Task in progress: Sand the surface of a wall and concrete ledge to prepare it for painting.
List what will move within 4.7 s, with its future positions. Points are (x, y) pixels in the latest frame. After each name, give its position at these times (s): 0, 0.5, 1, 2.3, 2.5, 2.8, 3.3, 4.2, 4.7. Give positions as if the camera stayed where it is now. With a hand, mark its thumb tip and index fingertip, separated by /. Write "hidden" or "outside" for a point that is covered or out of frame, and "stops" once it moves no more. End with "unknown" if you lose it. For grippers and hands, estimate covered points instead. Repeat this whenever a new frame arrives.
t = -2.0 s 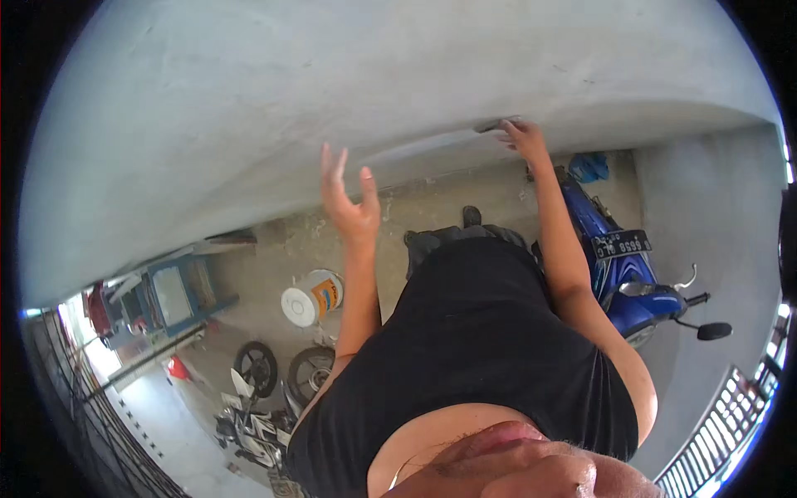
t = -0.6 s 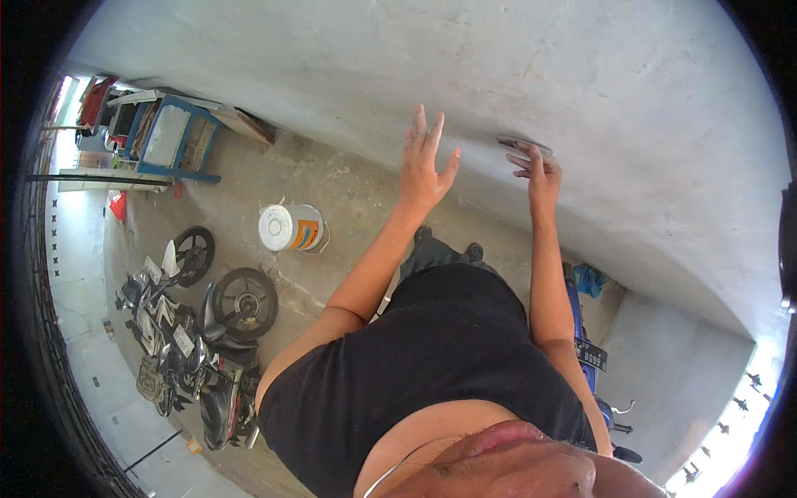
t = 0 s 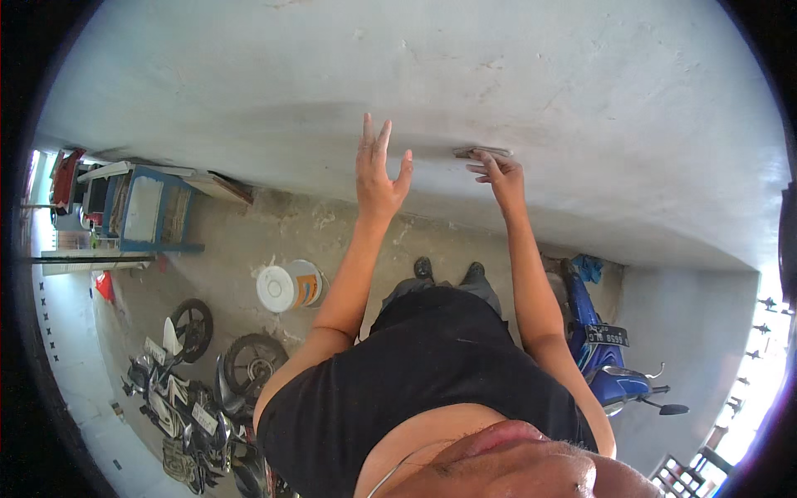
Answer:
folded piece of sandpaper: (481, 153) (493, 142) (575, 121) (621, 80) (581, 96) (588, 82) (592, 91) (568, 94) (552, 106)
left hand: (408, 152)/(389, 121) (402, 139)/(369, 101) unknown
right hand: (484, 149)/(476, 150) (499, 140)/(489, 143) (523, 137)/(566, 126) (556, 97)/(612, 93) (529, 110)/(582, 94) (527, 107)/(579, 90) (525, 101)/(589, 90) (510, 121)/(560, 103) (499, 129)/(544, 111)

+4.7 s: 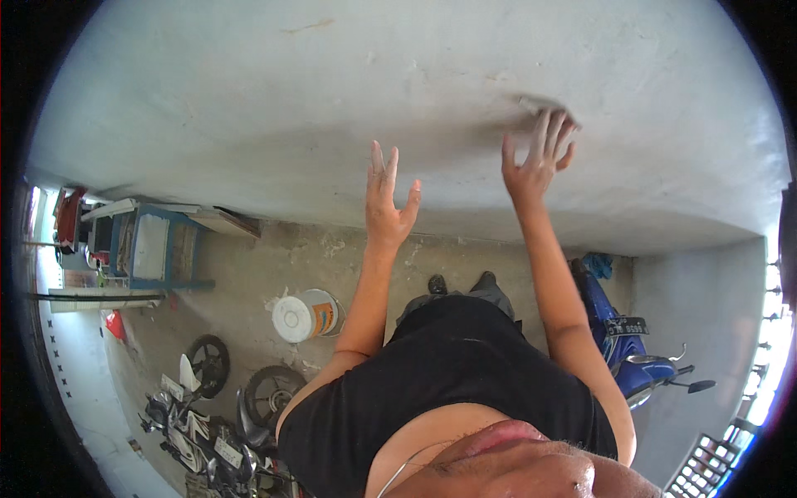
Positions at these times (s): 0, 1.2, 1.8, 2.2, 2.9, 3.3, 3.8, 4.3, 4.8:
folded piece of sandpaper: (552, 111) (617, 102) (632, 131) (653, 139) (672, 164) (679, 177) (682, 189) (684, 199) (709, 209)
left hand: (417, 182)/(393, 148) (415, 188)/(413, 185) (416, 189)/(405, 192) (405, 187)/(402, 180) (403, 173)/(363, 143) (404, 168)/(368, 138) (401, 166)/(365, 137) (445, 159)/(399, 131) (506, 163)/(461, 133)
right hand: (504, 138)/(545, 116) (562, 123)/(612, 115) (596, 131)/(637, 131) (621, 138)/(654, 141) (660, 160)/(666, 162) (673, 173)/(674, 175) unknown

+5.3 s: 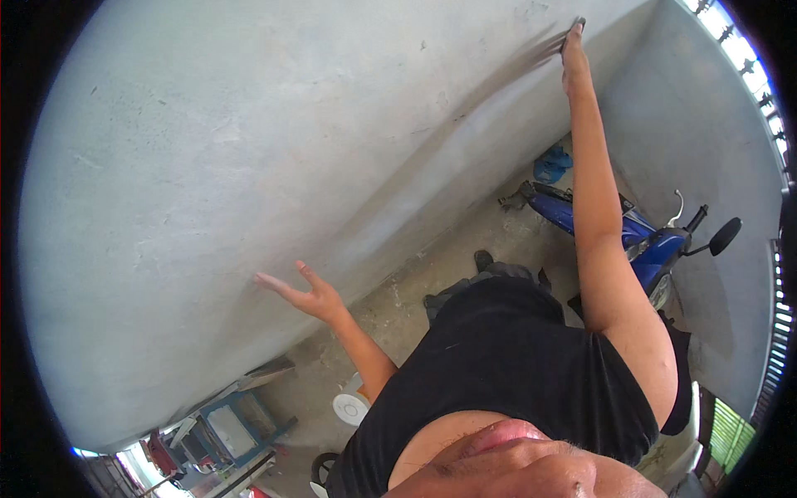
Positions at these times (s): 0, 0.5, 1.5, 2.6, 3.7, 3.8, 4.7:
folded piece of sandpaper: (578, 25) hidden hidden hidden (541, 9) (551, 2) (511, 20)

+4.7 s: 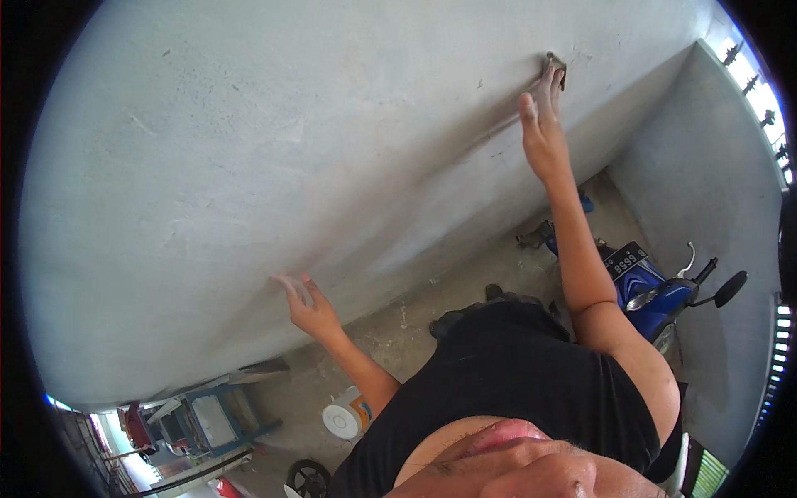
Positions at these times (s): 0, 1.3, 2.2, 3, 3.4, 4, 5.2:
folded piece of sandpaper: (557, 67) (411, 154) (369, 195) (391, 164) (404, 146) (386, 178) hidden
left hand: (304, 276)/(276, 273) (233, 309)/(211, 316) (237, 309)/(215, 316) (244, 308)/(221, 317) (249, 308)/(224, 322) (237, 313)/(215, 318) (244, 313)/(219, 319)
right hand: (524, 98)/(549, 69) (386, 191)/(429, 133) (345, 225)/(385, 174) unknown

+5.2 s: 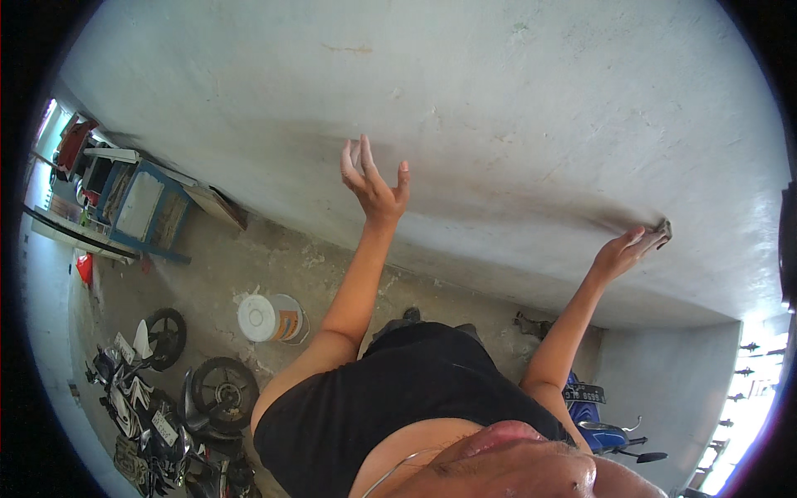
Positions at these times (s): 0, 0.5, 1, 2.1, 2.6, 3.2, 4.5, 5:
folded piece of sandpaper: hidden (624, 234) (645, 228) (660, 199) (656, 199) (641, 204) (640, 232) (648, 240)

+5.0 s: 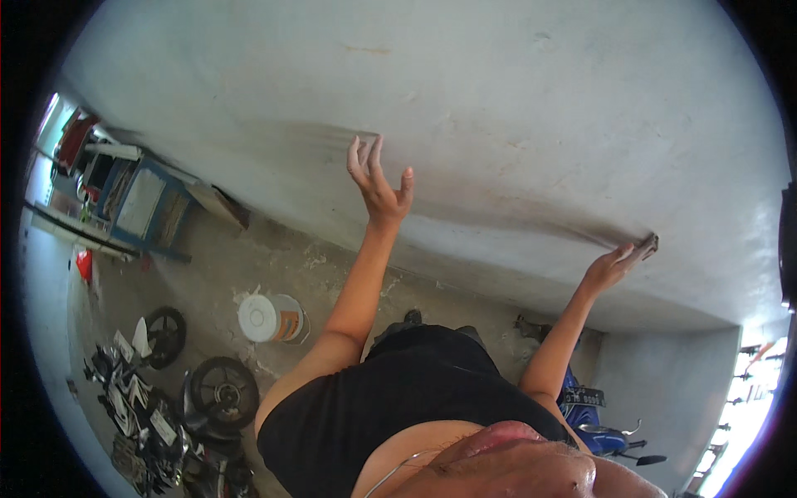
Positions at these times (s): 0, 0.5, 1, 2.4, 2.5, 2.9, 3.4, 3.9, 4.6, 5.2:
folded piece of sandpaper: (651, 245) (653, 244) (647, 258) (588, 239) (589, 238) (594, 237) (651, 206) (625, 256) (618, 271) (621, 267)
left hand: (414, 167)/(377, 137) (409, 166)/(368, 143) (409, 162)/(363, 139) (411, 172)/(368, 147) (412, 172)/(371, 144) (404, 170)/(373, 142) (390, 161)/(364, 136) (390, 167)/(363, 138) (385, 163)/(357, 133) (387, 161)/(359, 137)
right hand: (631, 243)/(654, 244) (636, 250)/(654, 245) (632, 259)/(642, 259) (564, 249)/(590, 238) (558, 245)/(588, 236) (556, 245)/(590, 235) (603, 209)/(646, 200) (598, 247)/(620, 254) (614, 266)/(613, 268) (619, 267)/(615, 263)

